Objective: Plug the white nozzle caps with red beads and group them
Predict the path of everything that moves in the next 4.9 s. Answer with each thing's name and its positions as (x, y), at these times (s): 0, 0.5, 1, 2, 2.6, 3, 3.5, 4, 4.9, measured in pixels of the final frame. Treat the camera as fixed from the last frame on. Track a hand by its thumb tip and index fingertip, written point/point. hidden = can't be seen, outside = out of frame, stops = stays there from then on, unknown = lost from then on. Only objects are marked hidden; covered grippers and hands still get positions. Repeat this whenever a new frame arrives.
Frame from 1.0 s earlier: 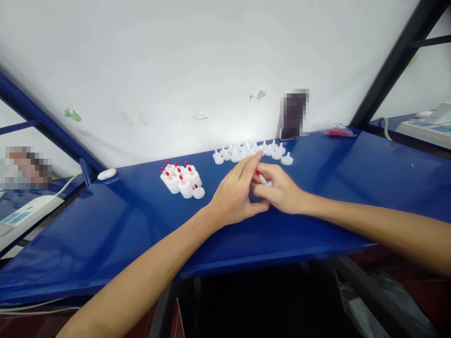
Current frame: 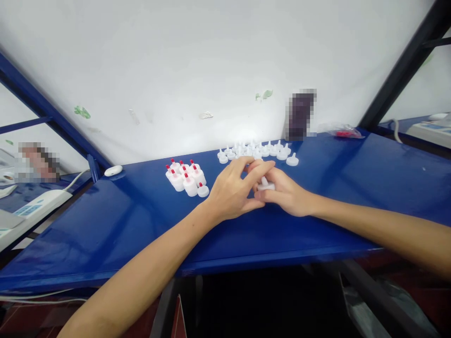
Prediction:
white nozzle cap with red tip: (266, 185) (264, 176) (226, 170) (201, 183) hidden hidden hidden (200, 185) (200, 185)
white nozzle cap: (292, 161) (292, 161) (292, 161) (290, 160) (278, 166) (257, 178) stops
left hand: (264, 192)/(271, 167) (243, 182)/(260, 172) (219, 163)/(216, 173) (201, 176)/(201, 174) (229, 187)/(227, 194) (232, 196)/(238, 191) (239, 205)/(245, 193) (245, 210)/(251, 193) (253, 210)/(254, 212)
right hand: (256, 194)/(256, 187) (250, 184)/(246, 169) (255, 180)/(248, 173) (287, 159)/(296, 164) (279, 161)/(283, 167) (257, 179)/(257, 174) (259, 185)/(257, 180) stops

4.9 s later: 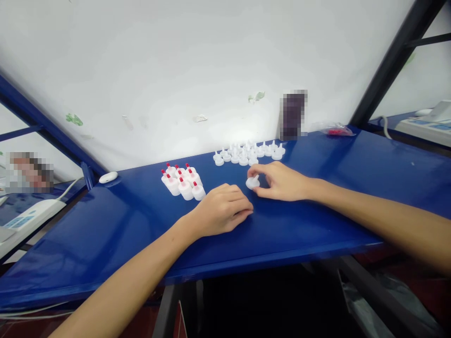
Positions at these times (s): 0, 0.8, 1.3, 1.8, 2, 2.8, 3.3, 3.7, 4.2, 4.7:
white nozzle cap: (252, 182) (253, 185) (253, 187) (253, 190) (252, 190) (251, 191) (251, 190) (251, 195) (255, 189) (266, 188)
left hand: (250, 211)/(251, 213) (233, 189)/(244, 182) (229, 187)/(242, 183) (230, 189)/(243, 186) (231, 189)/(244, 187) (228, 187)/(242, 185) (234, 189)/(244, 188) (237, 191)/(244, 190) (240, 196)/(254, 187) (250, 210)/(263, 175)
right hand: (255, 188)/(250, 181) (250, 191)/(254, 188) (250, 192)/(253, 188) (251, 197)/(251, 191) (251, 199)/(251, 192) (251, 199)/(249, 192) (248, 199)/(248, 192) (245, 204)/(246, 195) (246, 201)/(254, 187) (255, 196)/(245, 179)

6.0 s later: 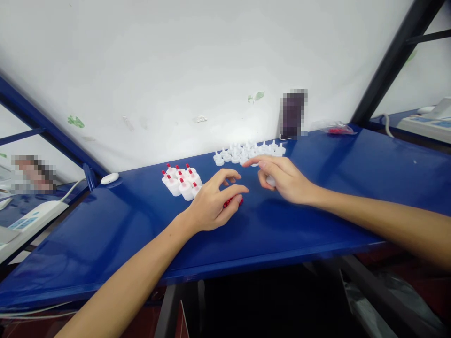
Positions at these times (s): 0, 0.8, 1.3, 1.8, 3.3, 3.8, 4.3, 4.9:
white nozzle cap: (271, 180) (272, 171) (256, 196) (209, 184) (194, 186) stops
white nozzle cap: (253, 162) (253, 162) (253, 162) (253, 162) (251, 166) (252, 167) (255, 175) (256, 169)
small red bead: hidden hidden (248, 195) hidden (192, 180) stops
left hand: (237, 196)/(249, 193) (238, 198)/(248, 198) (244, 200)/(250, 191) (207, 175)/(206, 176) (242, 207)/(246, 202) (237, 206)/(240, 203) (238, 211)/(237, 205) (241, 208)/(242, 207)
right hand: (258, 162)/(244, 169) (265, 157)/(262, 166) (246, 206)/(230, 180) (246, 184)/(243, 184) (257, 174)/(254, 169) (249, 176)/(250, 166) (252, 182)/(255, 174) (251, 171)/(255, 175)

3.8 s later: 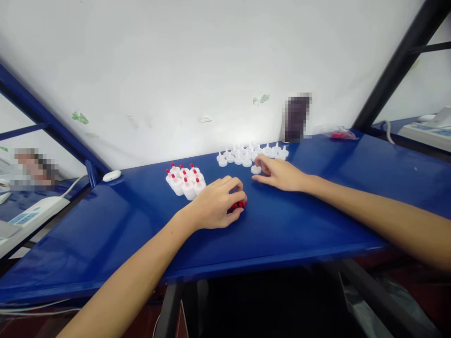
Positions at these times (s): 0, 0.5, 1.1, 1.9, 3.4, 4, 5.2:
white nozzle cap: (256, 169) (259, 177) (262, 170) (273, 177) hidden (272, 197) hidden
left hand: (241, 207)/(244, 204) (242, 212)/(241, 206) (246, 209)/(246, 208) (247, 200)/(246, 201) (259, 198)/(260, 195) (264, 207)/(269, 203) (256, 200)/(264, 185)
right hand: (252, 177)/(254, 167) (256, 183)/(259, 175) (256, 173)/(259, 176) (261, 185)/(272, 178) (250, 189)/(261, 207) (254, 213)/(260, 213) (256, 187)/(274, 204)

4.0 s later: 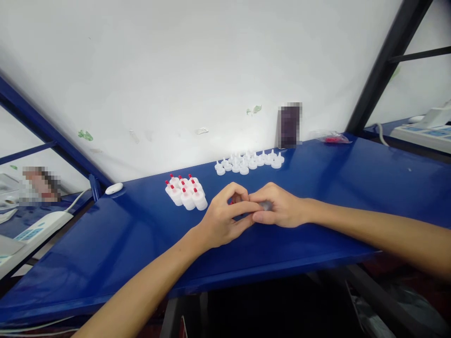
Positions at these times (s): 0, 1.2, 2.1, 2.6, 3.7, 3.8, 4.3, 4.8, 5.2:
white nozzle cap: (266, 205) hidden (260, 181) (227, 181) hidden hidden (208, 193) stops
white nozzle cap: (244, 169) (244, 169) (244, 169) hidden (247, 178) (247, 178) (245, 183) (244, 176) (249, 177)
small red bead: hidden hidden (254, 177) (223, 179) (206, 187) stops
left hand: (259, 215)/(264, 211) (251, 209)/(258, 194) (245, 210)/(254, 211) (260, 237)/(260, 235) (232, 214)/(230, 212) (232, 215)/(228, 215) (235, 217)/(229, 217) (237, 219)/(233, 219) (247, 219)/(245, 219)
right hand: (250, 221)/(257, 221) (250, 195)/(270, 211) (248, 181)/(258, 187) (225, 183)/(226, 186) (244, 176)/(246, 170) (243, 178)/(245, 168) (240, 190)/(241, 183) (239, 182)/(239, 173) (237, 180)/(243, 182)

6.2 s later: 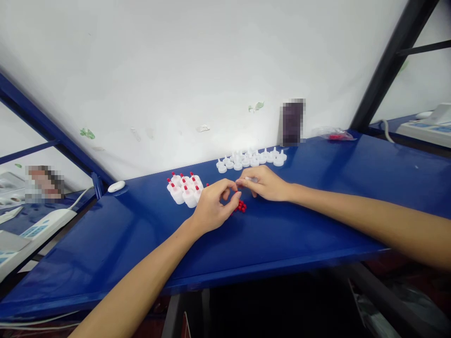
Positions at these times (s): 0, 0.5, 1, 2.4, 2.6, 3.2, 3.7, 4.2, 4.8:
white nozzle cap: (252, 179) hidden hidden (269, 157) (265, 155) (262, 157) (267, 157) (264, 158) (262, 158)
left hand: (238, 193)/(236, 194) (238, 191)/(237, 191) (243, 192)/(243, 192) (236, 196)/(239, 199) stops
right hand: (237, 181)/(240, 189) (239, 195)/(253, 197) (236, 188)/(246, 203) (264, 143)/(262, 162) (260, 140)/(257, 159) (255, 141)/(251, 153) (259, 144)/(270, 159) (256, 142)/(260, 160) (256, 140)/(255, 157)

